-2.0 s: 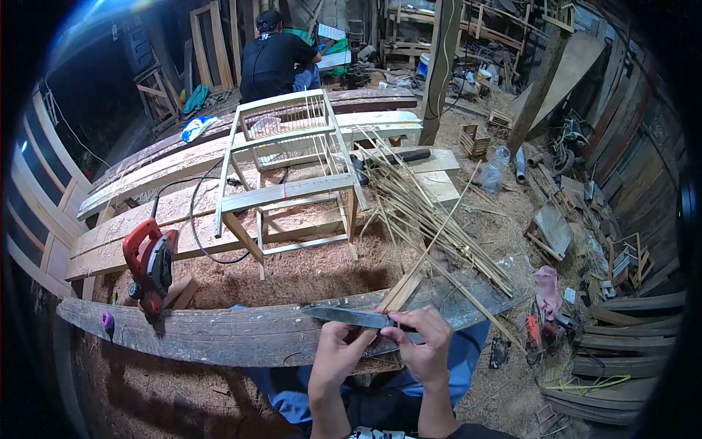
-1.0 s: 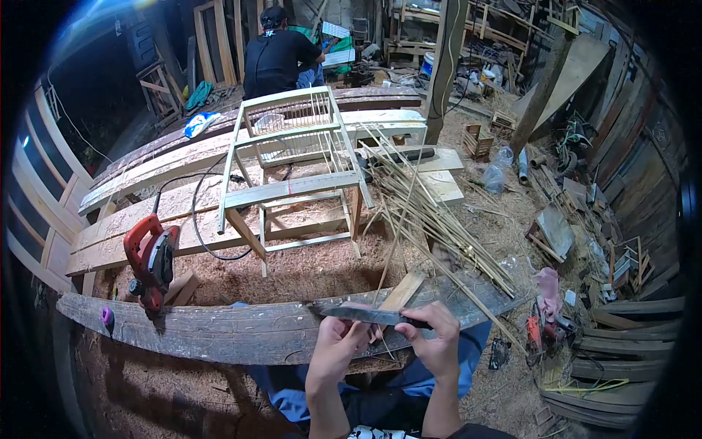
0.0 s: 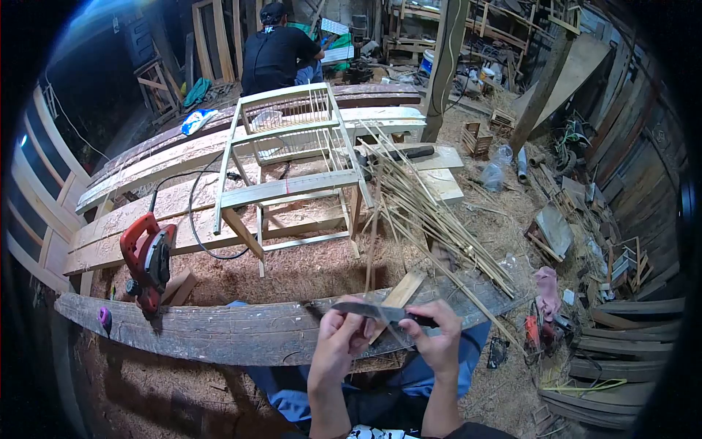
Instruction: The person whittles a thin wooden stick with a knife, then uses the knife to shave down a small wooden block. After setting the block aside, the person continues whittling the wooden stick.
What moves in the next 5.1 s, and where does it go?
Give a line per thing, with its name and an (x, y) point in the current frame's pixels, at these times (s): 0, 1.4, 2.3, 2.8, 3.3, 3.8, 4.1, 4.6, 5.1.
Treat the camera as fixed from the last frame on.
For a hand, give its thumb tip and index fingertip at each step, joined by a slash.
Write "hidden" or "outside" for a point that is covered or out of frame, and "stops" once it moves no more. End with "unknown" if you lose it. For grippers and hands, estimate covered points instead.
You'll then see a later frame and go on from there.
knife with dark handle: (386, 314) (425, 296) (378, 320) (388, 318) (436, 294) (387, 308) (384, 304) (460, 277) (413, 292)
thin wooden stick: (372, 250) (371, 241) (437, 248) (430, 253) (423, 257) (392, 268) (420, 271) (354, 270) (348, 260)
left hand: (357, 304)/(362, 305) (352, 314)/(356, 308) (386, 320)/(387, 317) (389, 326)/(390, 319) (374, 329)/(377, 313) (373, 319)/(377, 313) (378, 319)/(378, 314) (332, 315)/(337, 314) (340, 301)/(349, 302)
right hand: (399, 321)/(411, 309) (435, 305)/(444, 299) (390, 328)/(405, 315) (401, 324)/(418, 312) (440, 306)/(458, 298) (402, 320)/(418, 307) (406, 317)/(417, 304) (468, 289)/(476, 284) (421, 302)/(430, 295)

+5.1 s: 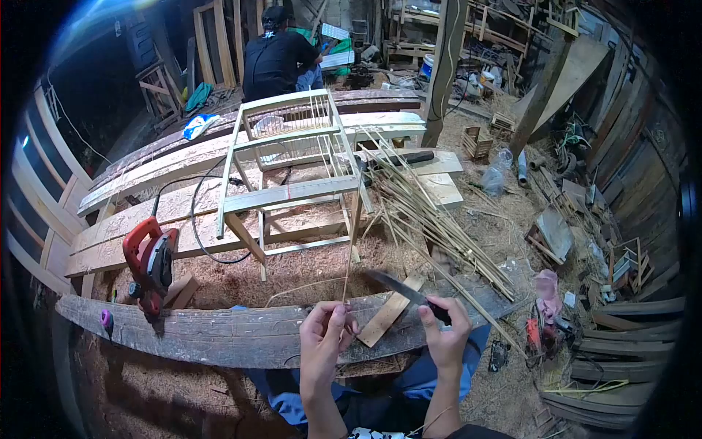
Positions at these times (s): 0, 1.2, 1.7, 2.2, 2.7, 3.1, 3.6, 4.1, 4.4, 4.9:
knife with dark handle: (412, 295) (439, 271) (365, 317) (369, 315) (404, 294) (360, 313) (367, 323) (438, 288) (381, 309) (361, 329)
thin wooden stick: (349, 263) (365, 267) (393, 260) (396, 267) (352, 280) (385, 280) (402, 279) (363, 275) (372, 270) (397, 281)
left hand: (341, 304)/(350, 305) (344, 314)/(350, 302) (366, 315)/(368, 309) (366, 322)/(367, 316) (340, 307)/(344, 304) (362, 316)/(364, 313) (370, 324)/(371, 321) (342, 315)/(350, 313) (354, 315)/(359, 310) (367, 328)/(367, 320)
right hand: (420, 305)/(430, 298) (455, 281)/(467, 272) (380, 322)/(389, 307) (386, 320)/(399, 308) (414, 304)/(428, 296) (372, 323)/(384, 310) (383, 328)/(394, 315) (445, 298)/(455, 292) (391, 317)/(404, 308) (376, 334)/(387, 322)

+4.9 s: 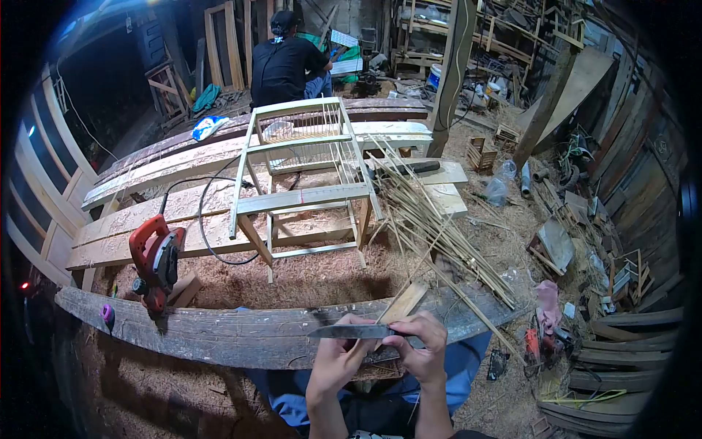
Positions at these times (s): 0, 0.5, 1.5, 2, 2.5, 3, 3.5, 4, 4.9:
knife with dark handle: (367, 331) (390, 315) (360, 322) (356, 324) (361, 306) (326, 328) (330, 333) (348, 314) (326, 330)
thin wooden stick: (404, 285) (392, 284) (386, 288) (368, 294) (315, 281) (348, 295) (352, 300) (333, 304) (339, 302)
left hand: (374, 331)/(374, 323) (367, 329)/(370, 327) (361, 319)/(364, 317) (352, 327)/(354, 321) (311, 320)/(317, 316) (336, 329)/(336, 316) (340, 334)/(338, 323) (323, 334)/(324, 332) (331, 327)/(331, 319)
right hand: (382, 337)/(393, 325) (402, 319)/(415, 310) (375, 329)/(387, 319) (375, 325)/(386, 314) (372, 309)/(384, 299) (345, 334)/(355, 320) (347, 336)/(360, 325) (365, 316)/(377, 307) (342, 336)/(353, 324)

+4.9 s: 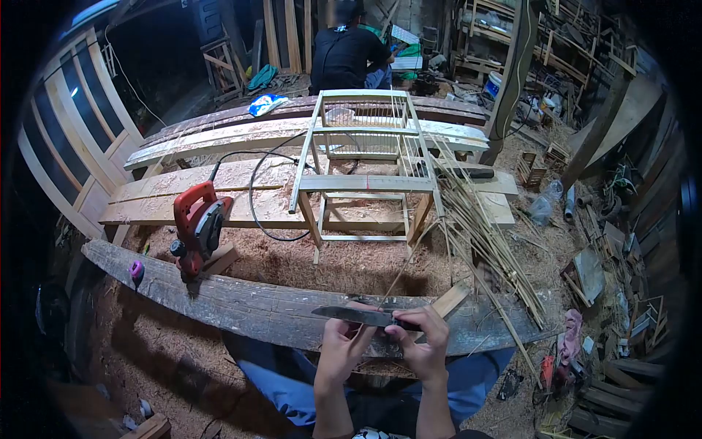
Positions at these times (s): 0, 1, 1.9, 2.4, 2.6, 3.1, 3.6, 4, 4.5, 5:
knife with dark handle: (370, 317) (472, 275) (379, 316) (434, 298) (380, 310) (397, 309) (444, 291) (382, 314) (385, 320) (388, 319)
thin wooden stick: (388, 292) (343, 300) (400, 289) (362, 286) (392, 285) (413, 285) (371, 283) (400, 292) (406, 306) (400, 305)
left hand: (375, 316)/(376, 308) (333, 320)/(335, 315) (381, 325)/(382, 325) (362, 309)/(366, 306) (374, 310)/(377, 304) (391, 315)/(390, 319) (358, 305)/(364, 302) (382, 312)/(386, 302) (391, 322)/(394, 313) (386, 324)/(387, 321)
right hand: (385, 326)/(398, 316) (477, 289)/(484, 289) (391, 323)/(407, 313) (439, 307)/(446, 303) (386, 322)/(403, 311) (402, 314)/(425, 305) (447, 296)/(457, 298) (386, 323)/(407, 313) (392, 327)/(414, 319) (395, 324)/(419, 318)

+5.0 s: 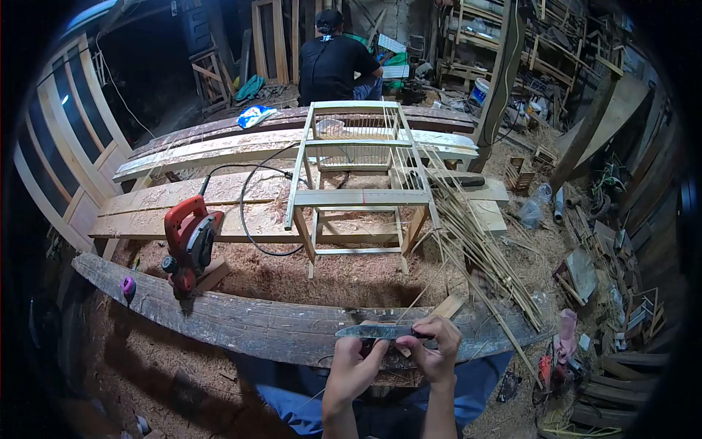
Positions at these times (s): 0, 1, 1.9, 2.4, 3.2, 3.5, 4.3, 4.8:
knife with dark handle: (388, 331) (395, 333) (480, 291) (394, 330) (444, 315) (386, 321) (389, 322) (388, 313)
thin wooden stick: (400, 317) (375, 311) (373, 321) (395, 307) (410, 302) (402, 307) (391, 308) (378, 315)
left hand: (387, 337)/(387, 334) (368, 323)/(369, 318) (354, 343)/(359, 335) (382, 326)/(385, 313) (401, 314)/(406, 311) (390, 323)/(394, 320) (376, 330)/(377, 327) (362, 330)/(366, 326)
right hand: (395, 337)/(419, 329) (397, 341)/(420, 330) (482, 299)/(489, 306) (398, 337)/(423, 329) (445, 320)/(459, 322) (391, 326)/(415, 320) (392, 332)/(420, 320) (393, 322)/(418, 319)

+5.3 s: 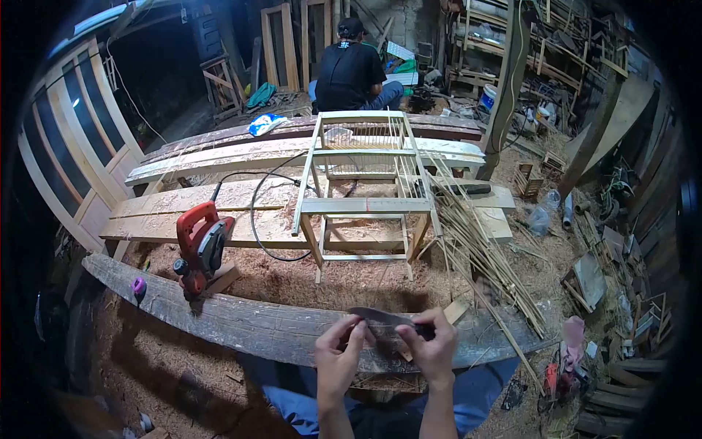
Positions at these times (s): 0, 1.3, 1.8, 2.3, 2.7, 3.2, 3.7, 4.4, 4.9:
knife with dark handle: (393, 320) (460, 297) (378, 330) (391, 338) (467, 305) (388, 337) (472, 300) (392, 336) (466, 312)
thin wooden stick: (358, 318) (367, 323) (390, 319) (399, 326) (331, 325) (404, 321) (374, 332) (407, 321) (378, 327)
left hand: (363, 323)/(364, 312) (356, 335)/(360, 322) (377, 332)/(379, 325) (389, 340)/(392, 332) (323, 340)/(329, 334) (388, 339)/(395, 327) (355, 351)/(365, 340) (390, 342)/(393, 343) (369, 342)/(373, 329)
right hand: (395, 325)/(417, 322) (454, 306)/(472, 310) (382, 337)/(405, 330) (397, 344)/(421, 334) (466, 310)/(480, 314) (389, 345)/(415, 335) (472, 306)/(484, 313) (395, 343)/(421, 335) (466, 316)/(476, 323)

